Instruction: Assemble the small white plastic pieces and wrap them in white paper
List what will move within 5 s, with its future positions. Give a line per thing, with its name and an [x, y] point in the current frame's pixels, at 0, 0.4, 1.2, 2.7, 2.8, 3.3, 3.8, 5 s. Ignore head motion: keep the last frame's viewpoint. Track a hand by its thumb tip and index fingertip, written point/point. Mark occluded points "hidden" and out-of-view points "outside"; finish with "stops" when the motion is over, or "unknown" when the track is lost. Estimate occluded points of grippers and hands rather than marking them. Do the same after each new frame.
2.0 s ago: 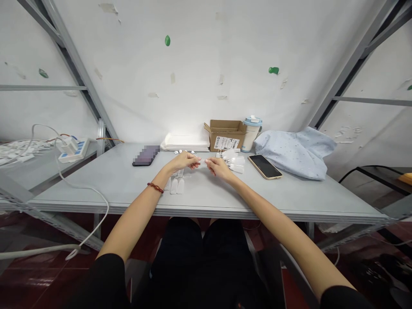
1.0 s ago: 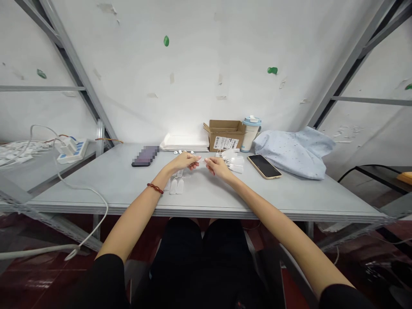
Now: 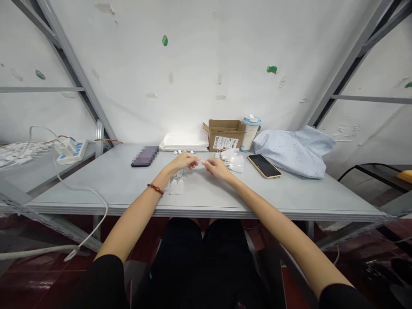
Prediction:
small translucent plastic bottle: [203, 162] [202, 162] [207, 159] [195, 171] [193, 171] [190, 173] [191, 173] hidden
small translucent plastic bottle: [180, 186] [180, 186] [180, 186] [180, 186] [180, 186] [181, 188] [186, 180] [206, 161]
small white plastic cap: [198, 161] [198, 161] [203, 159] [194, 167] [191, 168] [187, 171] [189, 170] hidden
small white plastic cap: hidden hidden hidden hidden hidden hidden [179, 155] [187, 154]
left hand: [204, 160]/[197, 166] [204, 160]/[198, 166] [196, 155]/[192, 160] [178, 156]/[185, 154] [178, 157]/[185, 155] [176, 159]/[183, 156] [176, 159]/[182, 157] [190, 155]/[188, 153]
right hand: [200, 161]/[206, 168] [202, 162]/[207, 169] [206, 157]/[209, 165] [185, 190]/[178, 182] [185, 190]/[177, 183] [185, 191]/[178, 190] [187, 189]/[184, 188] [208, 164]/[205, 164]

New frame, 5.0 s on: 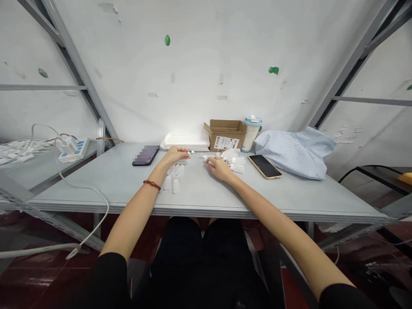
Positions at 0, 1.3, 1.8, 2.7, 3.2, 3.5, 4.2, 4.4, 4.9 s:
small white plastic cap: [189, 154] [195, 157] [196, 159] stops
left hand: [191, 154]/[189, 153] [199, 157]/[198, 157] [202, 157]/[196, 162] [201, 160]/[199, 160] [201, 158]/[197, 160] [201, 159]/[198, 159] [201, 156]/[198, 161] [201, 160]/[199, 161] [202, 154]/[198, 161]
right hand: [209, 164]/[206, 164] [205, 161]/[209, 161] [204, 160]/[209, 160] [206, 157]/[207, 160] [202, 163]/[205, 160] [202, 161]/[205, 167] [203, 158]/[207, 167] stops

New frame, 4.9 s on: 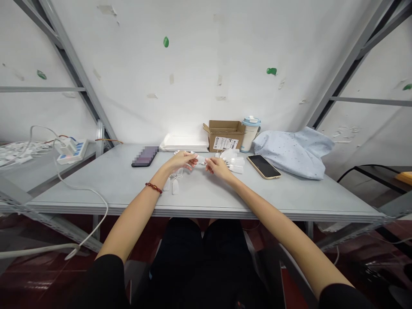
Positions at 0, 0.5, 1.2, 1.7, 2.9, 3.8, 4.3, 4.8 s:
left hand: [201, 155]/[197, 162] [201, 155]/[197, 164] [203, 163]/[199, 165] [203, 157]/[199, 164] [205, 158]/[200, 166] [204, 158]/[198, 165] [174, 155]/[178, 152] [175, 157]/[181, 154]
right hand: [204, 158]/[207, 168] [204, 162]/[203, 163] [206, 160]/[212, 167] [205, 157]/[210, 167] [204, 159]/[207, 167] [204, 156]/[205, 166] [213, 158]/[212, 156] [215, 160]/[214, 156]

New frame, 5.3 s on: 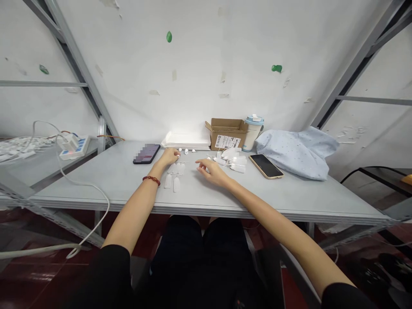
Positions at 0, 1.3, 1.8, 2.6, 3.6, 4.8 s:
small translucent plastic bottle: [176, 184] [194, 175] [200, 159] [199, 161] stops
small white plastic cap: [179, 153] [185, 152] [193, 154] [197, 160] stops
left hand: [177, 158]/[181, 157] [189, 150]/[185, 152] [196, 158]/[195, 156] [200, 160]/[200, 160] stops
right hand: [198, 168]/[193, 164] [194, 175]/[193, 178] [201, 167]/[197, 166] [202, 170]/[196, 172] [205, 163]/[202, 166] [203, 161]/[206, 160]

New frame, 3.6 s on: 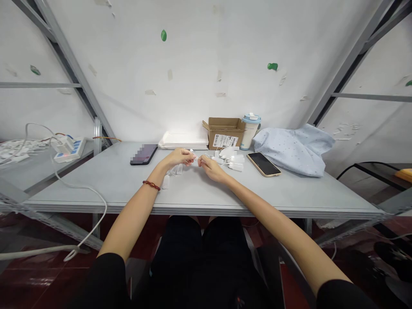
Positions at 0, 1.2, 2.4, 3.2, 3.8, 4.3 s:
right hand: [203, 163]/[200, 166] [201, 161]/[204, 160] [201, 163]/[199, 159] [201, 160]/[201, 160] [201, 157]/[205, 163] [202, 159]/[202, 156]

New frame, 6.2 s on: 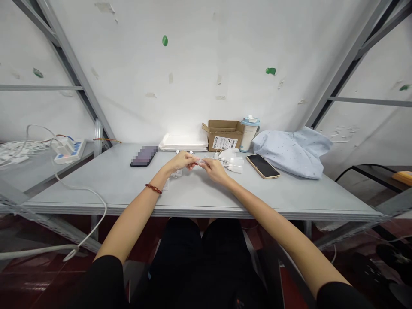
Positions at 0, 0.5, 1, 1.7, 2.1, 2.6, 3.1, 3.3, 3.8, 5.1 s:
small translucent plastic bottle: [166, 185] [166, 185] [166, 185] [166, 185] [166, 185] [165, 184] [178, 171] [191, 155] [198, 156] [200, 157]
small white plastic cap: [197, 160] [197, 160] [205, 158] [206, 159] [207, 160] [207, 160] [207, 160] hidden hidden hidden
small white plastic cap: hidden hidden hidden hidden [181, 154] [180, 154] [176, 152] [180, 149] [193, 154] [195, 155]
left hand: [203, 160]/[195, 166] [203, 160]/[195, 165] [177, 152]/[181, 152] [181, 157]/[187, 156] [181, 158]/[185, 157] [182, 159]/[183, 158] [180, 150]/[178, 149] [181, 148]/[180, 146] [197, 152]/[194, 156] [198, 156]/[196, 154]
right hand: [200, 163]/[204, 169] [200, 157]/[204, 166] [208, 160]/[207, 161] [192, 169]/[188, 164] [169, 188]/[166, 180] [163, 191]/[162, 189] [179, 182]/[176, 178] [191, 165]/[187, 162] [200, 163]/[200, 160] [202, 157]/[204, 156]

